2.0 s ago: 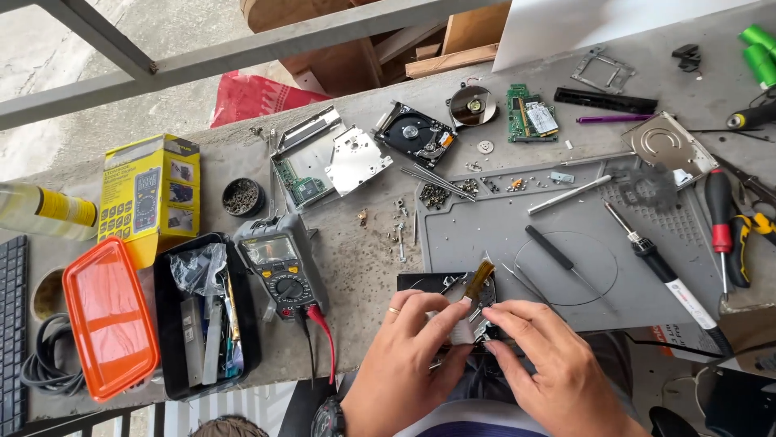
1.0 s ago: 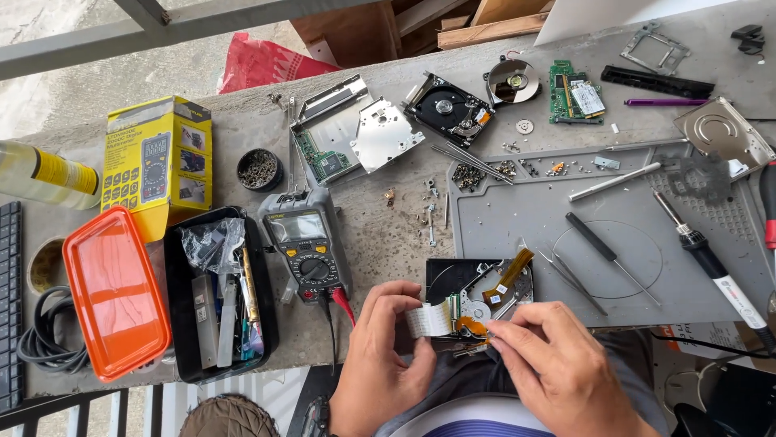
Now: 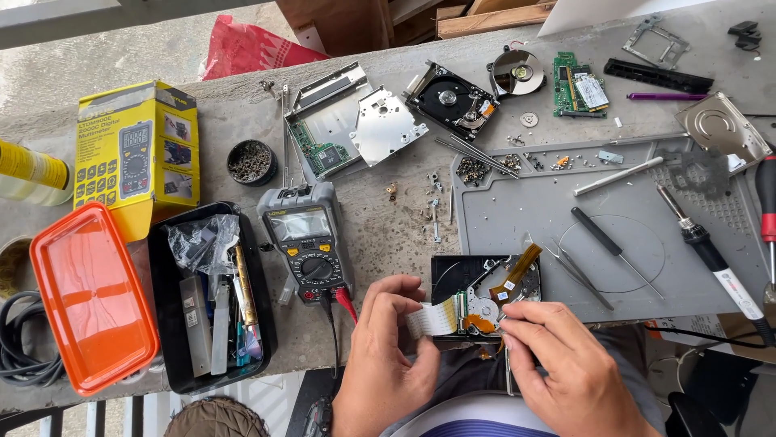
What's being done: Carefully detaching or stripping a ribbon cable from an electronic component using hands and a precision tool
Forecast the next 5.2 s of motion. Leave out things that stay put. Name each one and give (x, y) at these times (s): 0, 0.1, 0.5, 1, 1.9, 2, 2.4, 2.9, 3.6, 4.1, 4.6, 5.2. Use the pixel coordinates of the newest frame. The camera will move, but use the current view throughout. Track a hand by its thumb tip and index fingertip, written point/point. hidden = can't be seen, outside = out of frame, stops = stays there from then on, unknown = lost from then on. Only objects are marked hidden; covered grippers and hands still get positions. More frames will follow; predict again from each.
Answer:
metal tweezers: (581, 277) (581, 277) (581, 277) (581, 277) (581, 277) (581, 277) (581, 277) (581, 277) (581, 277) (581, 275) (543, 326) (506, 331)
white ribbon cable: (433, 319) (433, 319) (432, 320) (433, 320) (434, 319) (433, 320) (436, 303) (438, 313) hidden hidden hidden hidden
left hand: (420, 337)/(415, 316) (419, 337)/(415, 317) (421, 336)/(415, 317) (423, 336)/(416, 317) (422, 337)/(420, 317) (424, 336)/(422, 315) (452, 347)/(474, 313) (468, 324)/(473, 311) (471, 327)/(466, 320) (471, 328)/(467, 310) stops
right hand: (510, 333)/(503, 325) (517, 329)/(507, 320) (495, 332)/(490, 312) (479, 329)/(472, 313) (493, 327)/(489, 306) (468, 347)/(458, 311) (472, 362)/(452, 334) (517, 370)/(499, 329) (511, 344)/(481, 327) (587, 280)/(583, 260) (556, 332)/(541, 314) (522, 327)/(506, 320)

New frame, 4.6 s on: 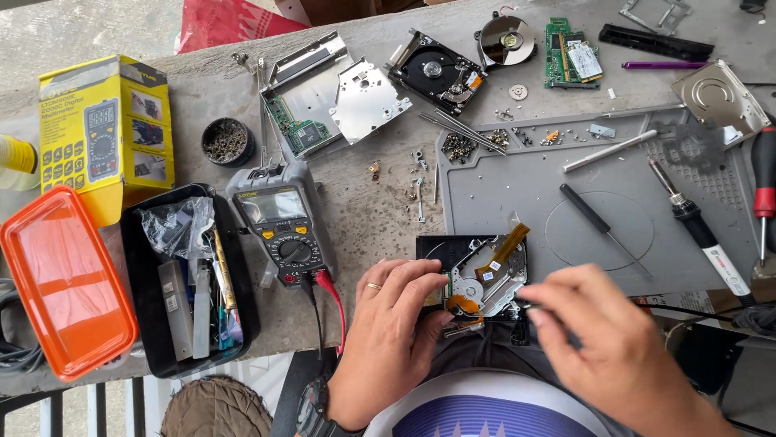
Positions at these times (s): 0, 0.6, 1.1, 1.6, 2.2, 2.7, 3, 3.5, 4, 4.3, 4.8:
metal tweezers: (525, 305) (488, 310) (483, 310) (481, 309) (479, 310) (483, 314) (488, 313) (496, 312) (501, 324) (505, 323) (515, 328)
left hand: (444, 310)/(443, 284) (447, 310)/(445, 286) (448, 311)/(449, 296) (449, 310)/(450, 295) (449, 309)/(450, 295) (453, 312)/(451, 297) (458, 316)/(456, 301) (461, 318)/(456, 292) (462, 316)/(457, 292) (461, 315)/(456, 291) (465, 325)/(480, 310)
right hand: (538, 310)/(524, 293) (504, 306)/(489, 299) (497, 304)/(485, 297) (493, 304)/(483, 295) (488, 307)/(484, 297) (499, 313)/(484, 297) (507, 316)/(492, 303) (514, 313)/(502, 302) (524, 324)/(508, 314) (526, 321)/(516, 317) (530, 326)/(524, 315)

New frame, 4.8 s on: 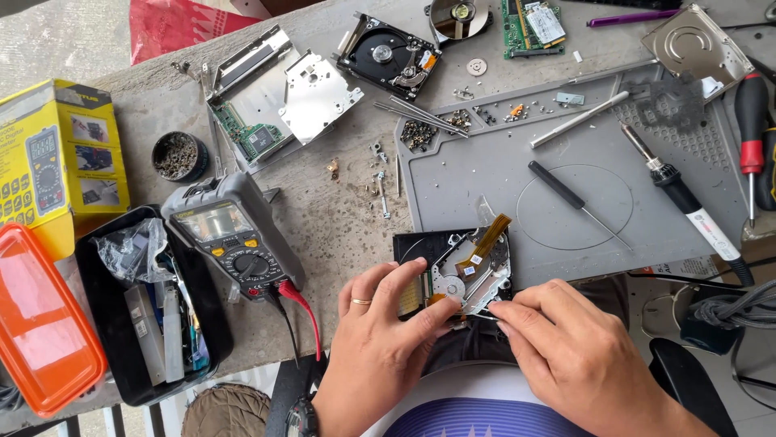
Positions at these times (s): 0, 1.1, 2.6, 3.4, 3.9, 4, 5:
metal tweezers: (490, 319) (490, 302) (538, 245) hidden hidden hidden hidden
laser pickup assembly with amber flex cable: (475, 260) (475, 260) (456, 245) (486, 265) (513, 264) (512, 264) (521, 264)
white ribbon cable: (411, 296) hidden hidden (471, 293) (473, 297) (474, 297) (458, 293)
left hand: (440, 320)/(454, 304) (442, 320)/(436, 288) (434, 258)/(437, 271) (447, 265)/(446, 267) (451, 270)/(453, 274) (451, 271)/(455, 275) (429, 255)/(436, 255)
right hand: (505, 316)/(498, 305) (506, 300)/(496, 294) (554, 258)/(549, 253) (512, 263)/(502, 247) (534, 274)/(528, 256) (536, 273)/(531, 258) (536, 272)/(535, 229)

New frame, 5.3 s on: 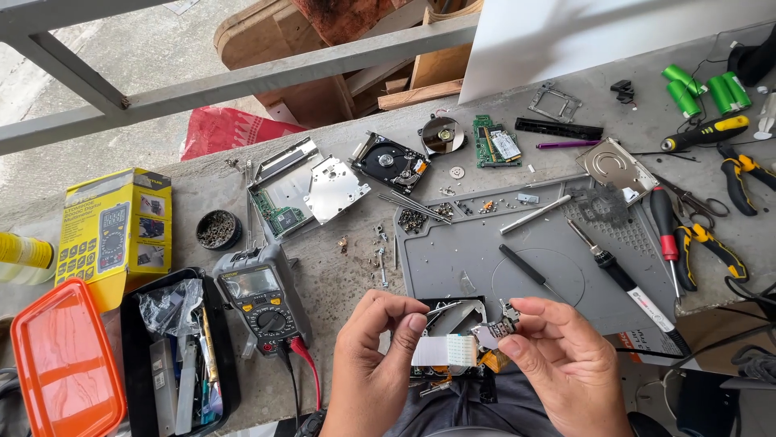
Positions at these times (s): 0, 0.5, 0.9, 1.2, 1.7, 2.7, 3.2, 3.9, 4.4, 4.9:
laser pickup assembly with amber flex cable: (497, 328) (502, 332) (493, 340) (493, 341) (491, 343) (493, 338) (487, 345) (482, 346) (472, 346) (476, 355)
white ribbon cable: (445, 351) (446, 351) (458, 352) (459, 352) (460, 352) (463, 351) (465, 351) (466, 350) (449, 348) hidden
left hand: (419, 315)/(428, 319) (424, 320)/(429, 320) (440, 340)/(441, 337) (439, 340)/(441, 338) (441, 345)/(442, 342) (446, 349)/(444, 347) (468, 367)/(458, 364) (454, 350)/(454, 354) (481, 372)/(469, 339) (481, 366)/(465, 351)
right hand: (507, 344)/(515, 307) (505, 343)/(513, 325) (508, 347)/(506, 336) (511, 348)/(509, 336) (507, 349)/(503, 337) (505, 353)/(497, 350) (493, 364)/(486, 361) (498, 354)/(501, 348) (484, 362)/(490, 341) (487, 355)/(479, 347)

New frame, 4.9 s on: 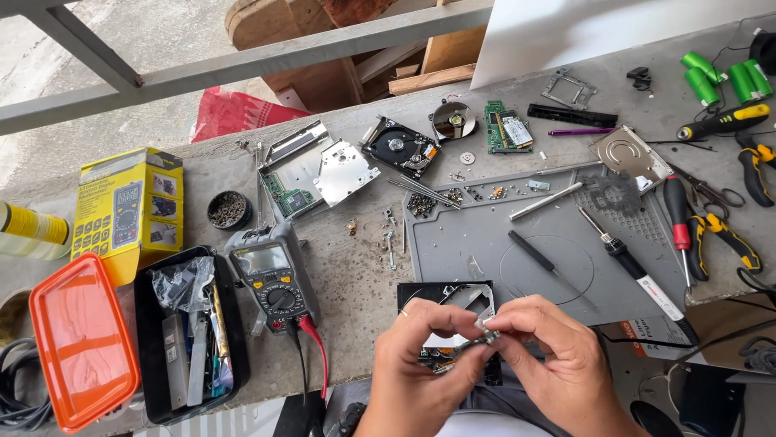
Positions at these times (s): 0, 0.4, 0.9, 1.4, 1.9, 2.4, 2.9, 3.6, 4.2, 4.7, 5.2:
laser pickup assembly with amber flex cable: (485, 336) (497, 343) (488, 316) (485, 325) (482, 316) (472, 310) (479, 316) (412, 284) (376, 326) (373, 325) (381, 324)
thin metal guide rod: hidden hidden hidden hidden hidden hidden (502, 325) (483, 305) (413, 245) (399, 237) (396, 234)
left hand: (489, 346)/(474, 330) (500, 357)/(481, 319) (496, 350)/(483, 303) (497, 345)/(487, 309) (484, 332)/(477, 301) (463, 318)/(461, 302) (472, 325)/(469, 311) (415, 295)/(409, 284) (376, 335)/(372, 323) (374, 335)/(370, 322) (379, 336)/(375, 320)
right hand: (495, 337)/(488, 329) (508, 337)/(495, 328) (503, 330)/(501, 315) (501, 334)/(491, 322) (504, 327)/(499, 337) (504, 332)/(504, 339) (510, 329)/(506, 334) (512, 316)/(509, 328) (435, 251)/(447, 269) (414, 256)/(430, 263) (444, 296)/(443, 300)

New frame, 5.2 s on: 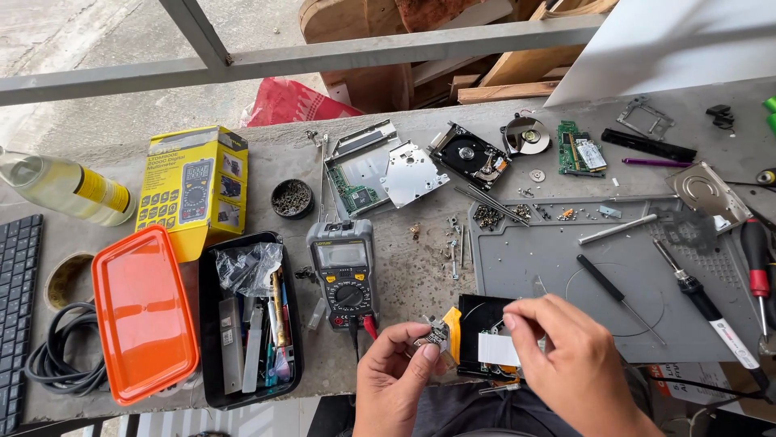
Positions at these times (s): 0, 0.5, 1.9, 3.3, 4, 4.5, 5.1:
laser pickup assembly with amber flex cable: (436, 336) (484, 349) (455, 309) (500, 328) (499, 327) (507, 359) outside
left hand: (436, 348)/(430, 331) (474, 364)/(465, 349) (446, 314)/(449, 317) (492, 350)/(494, 326) (483, 349)/(488, 325) (490, 373)/(495, 352) outside
right hand: (513, 316)/(511, 320) (488, 367)/(483, 339) (497, 385)/(494, 363) (529, 339)/(517, 306) (526, 340)/(518, 308) (537, 372)/(529, 342) outside

